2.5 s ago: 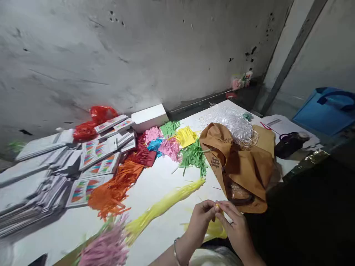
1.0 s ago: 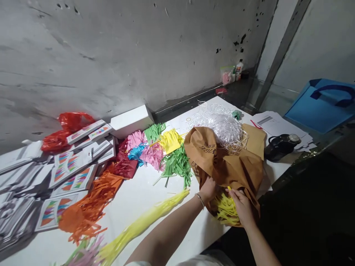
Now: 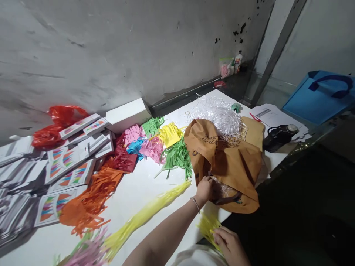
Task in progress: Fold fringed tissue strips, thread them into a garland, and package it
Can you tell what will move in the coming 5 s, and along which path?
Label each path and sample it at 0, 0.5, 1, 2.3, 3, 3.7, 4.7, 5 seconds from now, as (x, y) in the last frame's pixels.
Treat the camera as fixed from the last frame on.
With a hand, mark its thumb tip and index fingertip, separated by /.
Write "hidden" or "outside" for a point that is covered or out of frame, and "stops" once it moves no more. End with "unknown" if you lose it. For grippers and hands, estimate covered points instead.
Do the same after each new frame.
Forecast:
yellow fringed tissue strip: (211, 228) (217, 229) (192, 240) (177, 239) (177, 242) (178, 239) (99, 262) (69, 257)
yellow fringed tissue strip: (148, 212) (148, 212) (148, 212) (148, 212) (148, 212) (148, 212) (148, 212) (149, 221)
left hand: (213, 185)/(215, 186) (210, 201)/(211, 203) (160, 243)/(166, 243) (139, 246)/(142, 258) (142, 247)/(145, 260) (140, 262)/(145, 262) outside (91, 259)/(78, 248)
right hand: (216, 232)/(211, 238) (219, 223)/(214, 227) (171, 248)/(170, 260) (142, 256)/(144, 265) (143, 255)/(146, 264) (144, 261)/(141, 258) (156, 236)/(149, 231) (157, 218)/(151, 221)

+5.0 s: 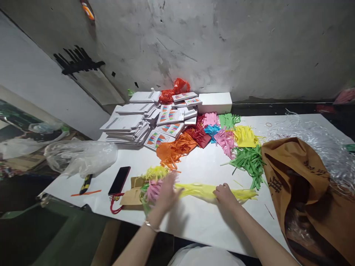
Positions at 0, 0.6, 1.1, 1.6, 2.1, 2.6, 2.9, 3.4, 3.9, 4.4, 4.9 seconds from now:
left hand: (181, 188)/(177, 174) (207, 192)/(206, 197) (206, 188)/(205, 190) (208, 194)/(209, 197) (206, 187)/(206, 191) (208, 193)/(208, 195) (204, 188)/(205, 191) (208, 193)/(209, 194) (206, 190)/(207, 193) (207, 192)/(210, 195) (212, 189)/(212, 195)
right hand: (219, 196)/(213, 195) (222, 194)/(222, 198) (218, 197)/(215, 197) (220, 194)/(218, 197) (217, 192)/(215, 193) (216, 193)/(214, 196) (221, 188)/(220, 191) (212, 192)/(210, 194) (217, 190)/(215, 192) stops

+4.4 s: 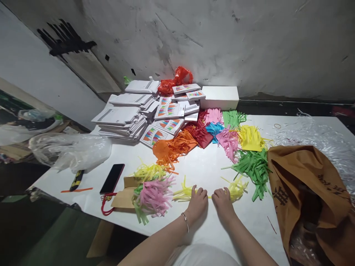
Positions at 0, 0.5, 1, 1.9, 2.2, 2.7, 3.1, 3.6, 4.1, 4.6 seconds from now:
yellow fringed tissue strip: (210, 197) (212, 199) (241, 235) outside outside outside outside (252, 261) (245, 258) (241, 258)
brown fabric bag: (312, 205) (312, 205) (312, 205) (312, 205) (319, 219) (331, 226) stops
left hand: (206, 198)/(209, 201) (212, 197)/(211, 202) (251, 233)/(245, 234) (309, 261)/outside (295, 235)/(295, 239) (324, 264)/(314, 261) (279, 257)/outside (231, 265)/(248, 265) outside (235, 256)/(240, 260)
right hand: (216, 195)/(214, 199) (218, 200)/(214, 203) (249, 235)/(244, 230) outside outside outside outside (260, 265)/outside (251, 265)/outside (244, 256)/outside

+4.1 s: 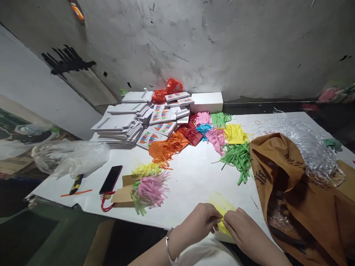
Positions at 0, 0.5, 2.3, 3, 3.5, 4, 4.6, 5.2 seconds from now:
stack of pink fringed tissue: (216, 138) (216, 138) (216, 138) (213, 134) (224, 136) stops
left hand: (216, 223)/(224, 227) (215, 217)/(219, 220) unknown
right hand: (226, 220)/(227, 231) (221, 216)/(221, 226) unknown

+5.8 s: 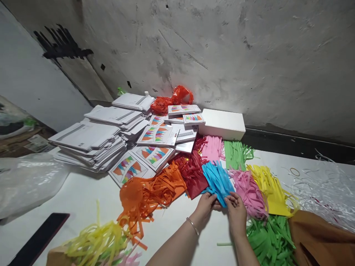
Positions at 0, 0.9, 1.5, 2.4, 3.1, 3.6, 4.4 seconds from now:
blue fringed tissue strip: (220, 184) (228, 187) (259, 200) outside hidden outside outside
stack of blue fringed tissue: (214, 179) (217, 177) (219, 176) (230, 194) stops
right hand: (227, 197)/(230, 193) (240, 205)/(242, 201) (286, 226)/(291, 225) outside unknown

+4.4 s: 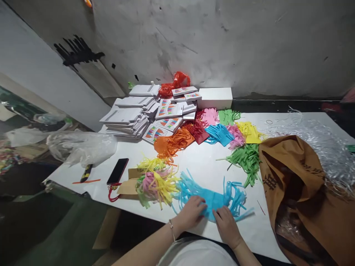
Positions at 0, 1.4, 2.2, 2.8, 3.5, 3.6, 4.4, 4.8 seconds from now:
left hand: (201, 214)/(207, 206) (205, 210)/(209, 212) (205, 205)/(207, 208) (208, 199)/(211, 196) (206, 201)/(210, 201) (206, 198)/(208, 200) (209, 198)/(210, 198) (208, 199)/(211, 199)
right hand: (219, 216)/(212, 211) (222, 214)/(217, 215) (218, 209)/(213, 209) (222, 196)/(222, 199) (220, 203)/(216, 203) (221, 201)/(219, 202) (217, 199)/(215, 201) (215, 198)/(213, 200)

